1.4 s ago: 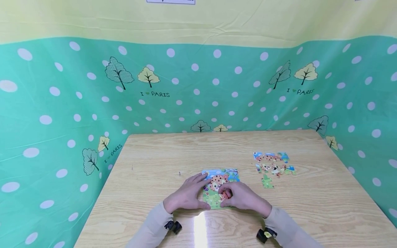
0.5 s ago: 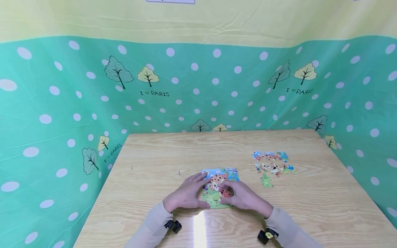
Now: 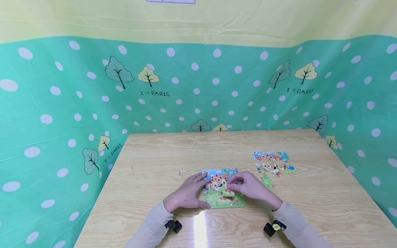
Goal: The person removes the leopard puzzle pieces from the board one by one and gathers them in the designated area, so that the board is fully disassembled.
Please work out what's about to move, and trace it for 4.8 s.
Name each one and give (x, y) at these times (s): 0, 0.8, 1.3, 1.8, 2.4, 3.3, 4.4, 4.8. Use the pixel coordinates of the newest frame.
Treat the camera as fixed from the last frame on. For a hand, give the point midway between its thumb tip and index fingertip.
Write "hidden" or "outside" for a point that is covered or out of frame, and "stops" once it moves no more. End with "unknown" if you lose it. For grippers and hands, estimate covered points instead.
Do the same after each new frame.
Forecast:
puzzle piece with leopard body: (228, 194) (245, 182) (258, 179) (270, 177) (279, 178) stops
right hand: (226, 188) (243, 179) (256, 174) (271, 171) (278, 173) (280, 175) (275, 175) (263, 179)

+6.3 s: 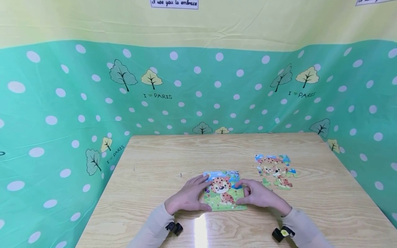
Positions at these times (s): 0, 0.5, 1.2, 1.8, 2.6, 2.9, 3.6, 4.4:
green corner puzzle piece with leopard tail: (239, 203) (239, 202) (239, 201) (236, 198) (245, 192) (250, 190) (265, 184) (297, 182)
right hand: (233, 197) (233, 200) (233, 197) (233, 194) (243, 183) (248, 181) (264, 176) (297, 172)

